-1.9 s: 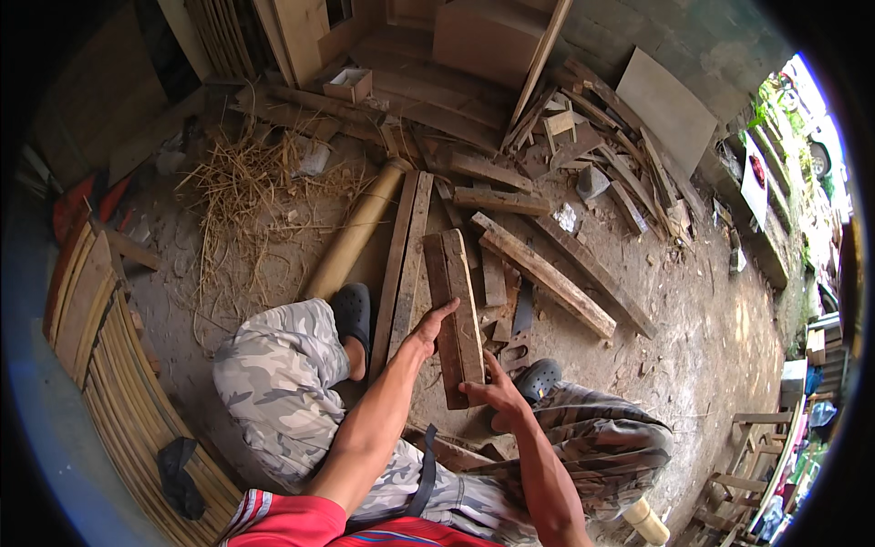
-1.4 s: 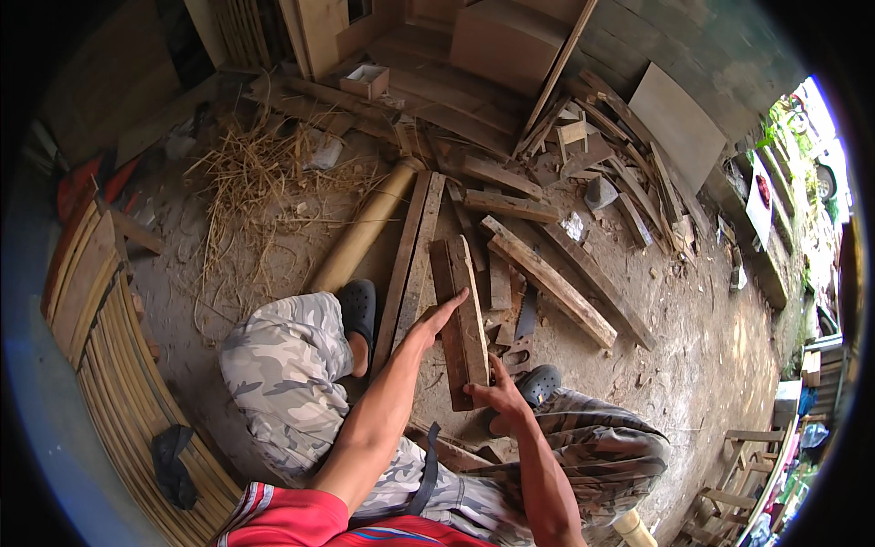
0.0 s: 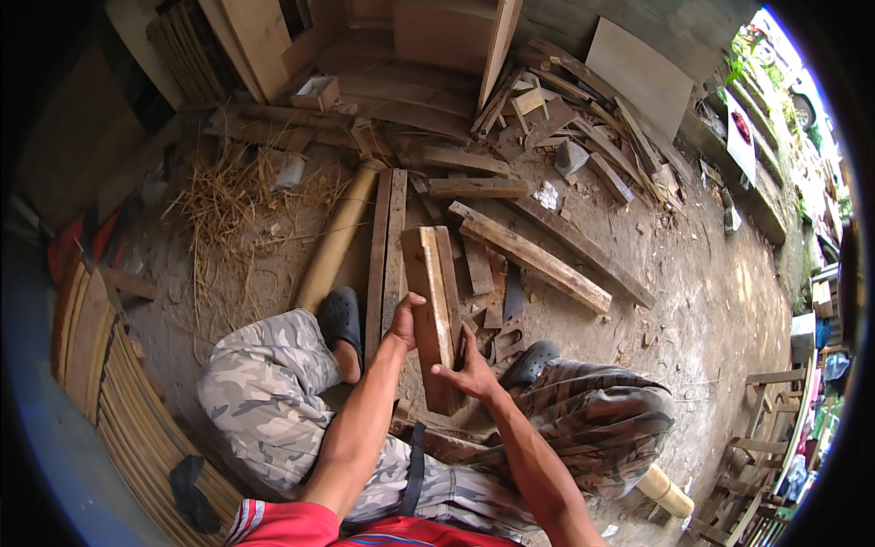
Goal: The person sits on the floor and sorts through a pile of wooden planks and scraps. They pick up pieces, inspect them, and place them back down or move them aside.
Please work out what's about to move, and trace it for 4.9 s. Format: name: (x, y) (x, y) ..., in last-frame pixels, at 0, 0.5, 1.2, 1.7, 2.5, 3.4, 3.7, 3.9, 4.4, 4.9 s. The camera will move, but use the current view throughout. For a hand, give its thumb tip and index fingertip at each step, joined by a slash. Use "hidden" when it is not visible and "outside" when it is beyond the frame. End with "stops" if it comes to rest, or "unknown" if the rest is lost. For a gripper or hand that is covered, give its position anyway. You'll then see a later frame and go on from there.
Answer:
pair of short wooden blocks: (436, 317) (420, 325) (429, 334) (434, 339) (430, 329) (422, 347) (420, 355) (421, 358) (424, 355) (428, 357)
left hand: (420, 300)/(444, 295) (386, 297)/(415, 291) (393, 301)/(429, 299) (400, 305)/(435, 305) (406, 299)/(435, 300) (435, 329)/(386, 322) (432, 340)/(382, 333) (429, 343)/(381, 336) (431, 339)/(390, 334) (446, 346)/(412, 316)
right hand: (433, 370)/(466, 324) (427, 368)/(437, 341) (433, 376)/(435, 354) (434, 383)/(435, 359) (438, 377)/(444, 350) (444, 389)/(458, 373) (445, 390)/(460, 375) (450, 392)/(465, 377) (459, 395)/(474, 380) (466, 395)/(481, 383)

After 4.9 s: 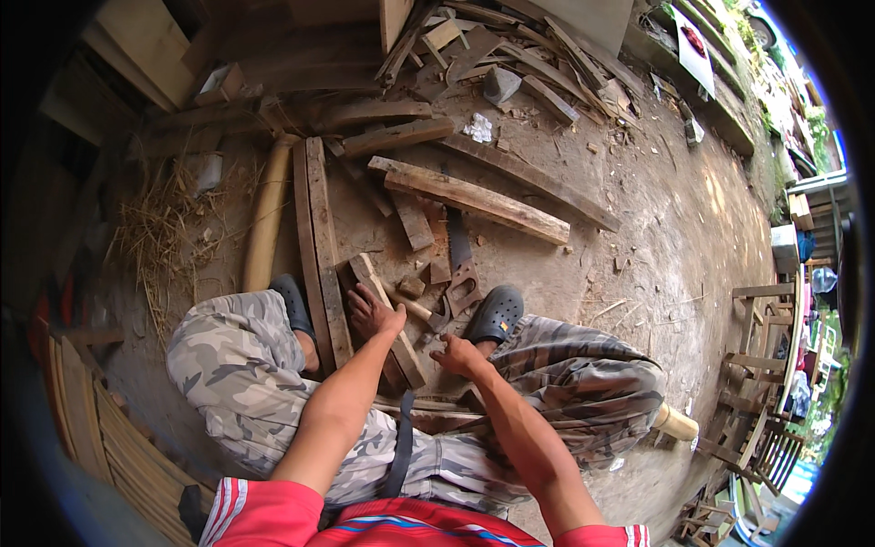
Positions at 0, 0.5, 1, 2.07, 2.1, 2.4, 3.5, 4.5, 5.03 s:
long weathered wooden beam: (473, 200) (473, 200) (473, 200) (473, 200) (473, 200) (473, 200) (473, 200) (484, 197) (578, 211)
hand saw: (461, 260) (461, 260) (461, 260) (461, 260) (461, 260) (461, 260) (480, 250) (471, 235) (471, 235)
small wood offcuts: (412, 287) (412, 287) (415, 282) (510, 285) (514, 286) (517, 288) (529, 287) stops
left hand: (399, 307)/(357, 285) (401, 330)/(366, 302) (406, 342)/(378, 306) (403, 343)/(366, 311) stops
right hand: (430, 353)/(444, 337) (447, 310)/(458, 298) (407, 295)/(428, 265) (490, 272)/(514, 263) (495, 274)/(518, 265) (487, 285)/(501, 274) (495, 270)/(504, 262) (511, 213)/(510, 184) (586, 219)/(573, 180)

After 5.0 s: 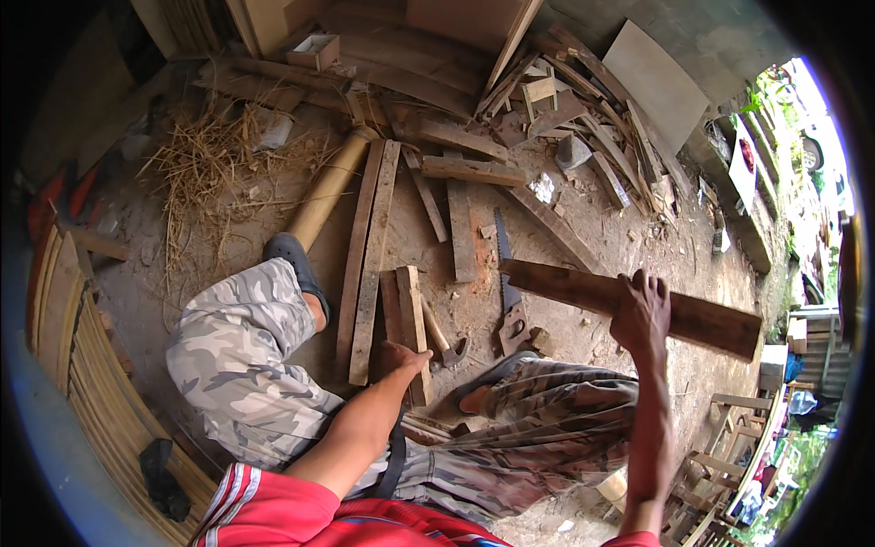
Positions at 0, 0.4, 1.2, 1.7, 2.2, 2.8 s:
long weathered wooden beam: (629, 304) (600, 320) (624, 358) (627, 348) (616, 345) (618, 348)
claw hammer with wooden handle: (440, 339) (440, 339) (441, 338) (467, 332) stops
left hand: (424, 354)/(386, 342) (421, 352)/(393, 322) (435, 341)/(437, 339) (431, 325)/(409, 299) (402, 344)/(383, 318) (424, 332)/(406, 296)
right hand: (626, 310)/(627, 273) (599, 323)/(604, 308) (610, 364)/(619, 339) (611, 351)/(624, 328) (605, 352)/(615, 331) (605, 359)/(613, 333)

